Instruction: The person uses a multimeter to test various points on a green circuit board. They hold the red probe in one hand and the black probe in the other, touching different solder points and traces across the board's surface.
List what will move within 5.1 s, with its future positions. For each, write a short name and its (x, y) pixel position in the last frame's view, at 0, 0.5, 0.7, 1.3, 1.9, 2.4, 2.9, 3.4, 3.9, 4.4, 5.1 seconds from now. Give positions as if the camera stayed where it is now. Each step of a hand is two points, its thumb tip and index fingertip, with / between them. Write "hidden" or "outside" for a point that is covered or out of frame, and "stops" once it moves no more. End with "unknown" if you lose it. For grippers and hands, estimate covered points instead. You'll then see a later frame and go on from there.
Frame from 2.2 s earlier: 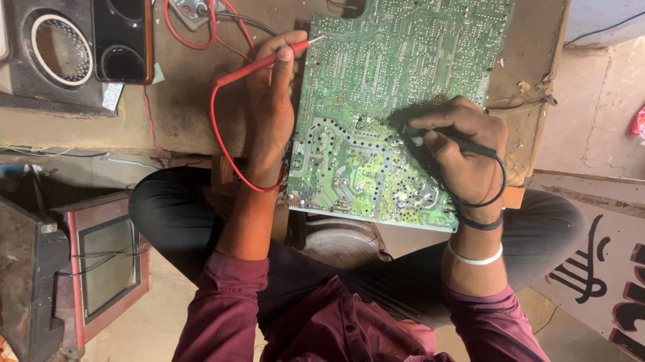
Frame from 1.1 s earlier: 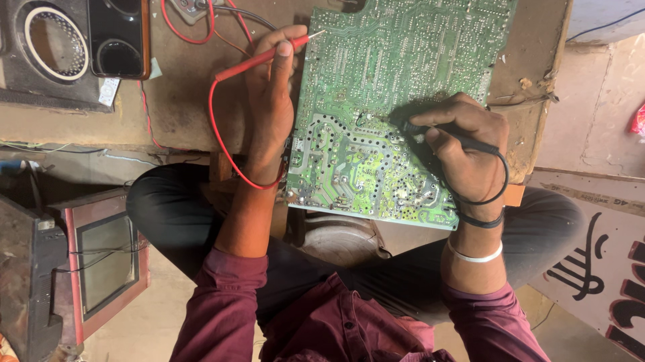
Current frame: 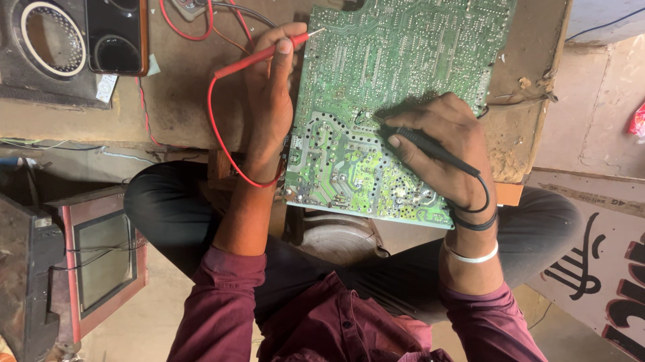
black multimeter probe: (431, 148) (440, 144) (442, 144) (447, 137) (441, 139) (442, 138) (442, 139) (441, 139) (441, 138) (439, 137) (465, 113)
right hand: (388, 142)/(394, 123) (394, 137)/(401, 116) (397, 137)/(402, 117) (405, 129)/(429, 116) (411, 133)/(418, 125) (412, 133)/(418, 120) (412, 133)/(420, 121) (411, 133)/(420, 120) (412, 132)/(420, 121) (409, 131)/(418, 121) (443, 102)/(448, 82)

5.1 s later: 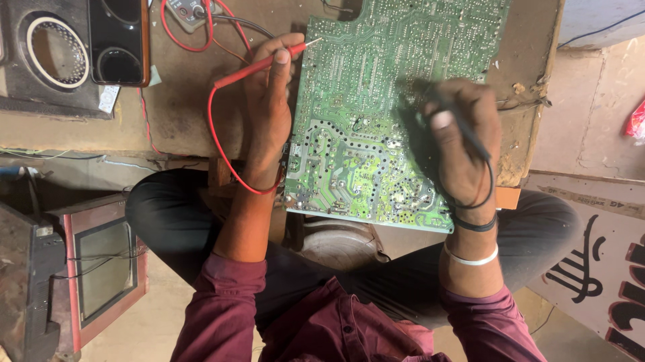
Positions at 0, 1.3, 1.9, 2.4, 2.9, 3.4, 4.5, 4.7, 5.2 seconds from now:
black multimeter probe: (458, 119) (441, 114) (431, 119) (422, 109) (423, 125) (416, 112) (424, 132) (437, 109) (429, 105)
right hand: (436, 108)/(441, 89) (432, 126)/(420, 97) (422, 125)/(426, 108) (415, 121)/(416, 87) (433, 140)/(413, 114) (416, 126)/(408, 96) (417, 141)/(403, 117) (432, 115)/(431, 98) (420, 113)/(425, 85)

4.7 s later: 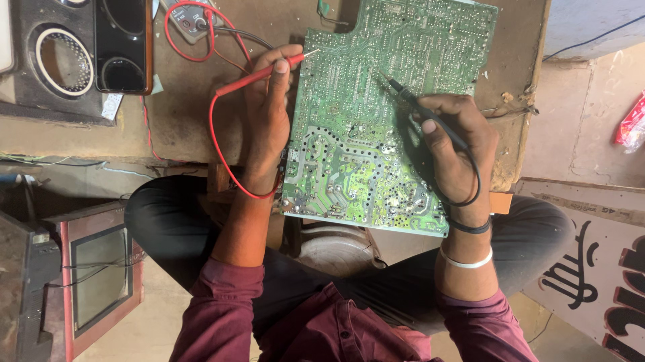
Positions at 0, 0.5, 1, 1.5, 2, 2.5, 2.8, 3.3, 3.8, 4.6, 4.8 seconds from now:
black multimeter probe: (429, 116) (421, 112) (419, 111) (425, 127) (437, 139) (430, 124) stops
left hand: (281, 64)/(296, 54) (282, 65)/(297, 53) (281, 65)/(295, 53) (282, 64)/(296, 54) (281, 63)/(297, 53) (281, 65)/(296, 54) (282, 66)/(296, 55) (279, 64)/(295, 53) (267, 63)/(292, 52) (284, 66)/(299, 59) (285, 66)/(301, 60)
right hand: (425, 122)/(424, 106) (413, 120)/(418, 93) (409, 122)/(414, 94) (409, 128)/(421, 116) (427, 136)/(434, 130) (422, 120)/(421, 112) (421, 119)/(419, 106) (418, 122)/(420, 112) stops

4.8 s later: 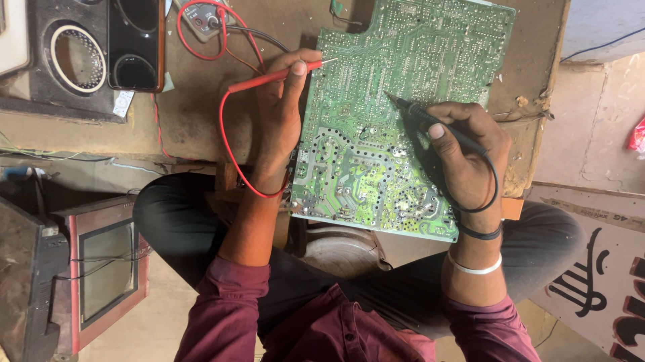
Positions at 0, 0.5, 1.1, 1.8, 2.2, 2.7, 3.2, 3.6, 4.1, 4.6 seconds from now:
black multimeter probe: (439, 127) (439, 127) (438, 126) (439, 126) (440, 127) (441, 128) (440, 128) (440, 129) (462, 121) (475, 161)
right hand: (430, 125)/(435, 114) (429, 126)/(434, 114) (429, 125)/(433, 114) (430, 126)/(435, 115) (429, 127)/(435, 116) (429, 127)/(435, 116) (430, 127)/(435, 116) (430, 126)/(435, 115) (455, 120)/(450, 102) (448, 157)/(431, 146)

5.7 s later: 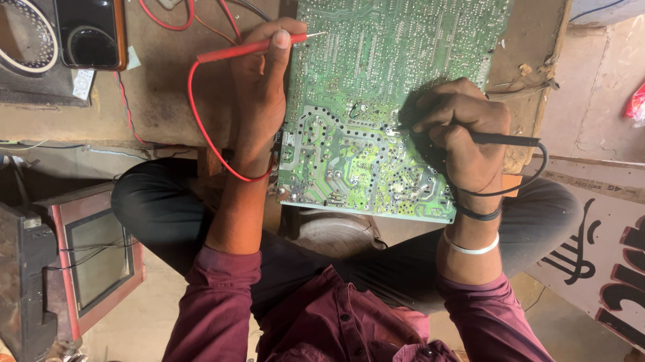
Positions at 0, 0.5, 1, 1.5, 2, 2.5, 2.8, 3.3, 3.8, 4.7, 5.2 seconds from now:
black multimeter probe: (476, 138) (476, 137) (480, 138) (482, 138) (489, 135) stops
right hand: (442, 134)/(423, 124) (444, 132)/(425, 126) (447, 135)/(432, 133) (449, 137)/(430, 131) (459, 128)/(435, 126) (459, 126)/(437, 131) stops

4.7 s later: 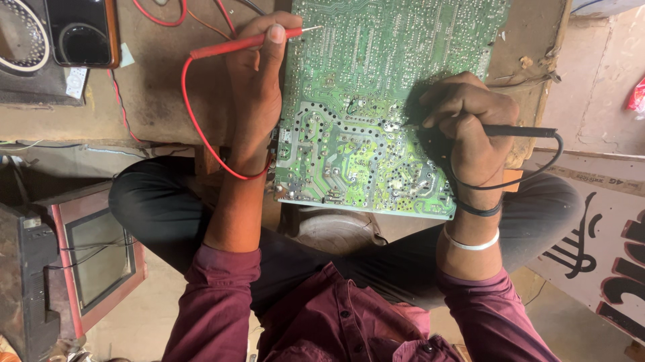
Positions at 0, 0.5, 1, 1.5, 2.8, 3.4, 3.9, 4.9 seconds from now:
black multimeter probe: (488, 130) (488, 130) (487, 129) (486, 130) (485, 129) (457, 129) (469, 131) (470, 130)
right hand: (456, 121)/(436, 127) (455, 122)/(437, 127) (455, 120)/(438, 129) (455, 122)/(437, 128) (450, 121)/(432, 113) (422, 117)/(425, 108) (435, 120)/(429, 113) (433, 122)/(427, 113)

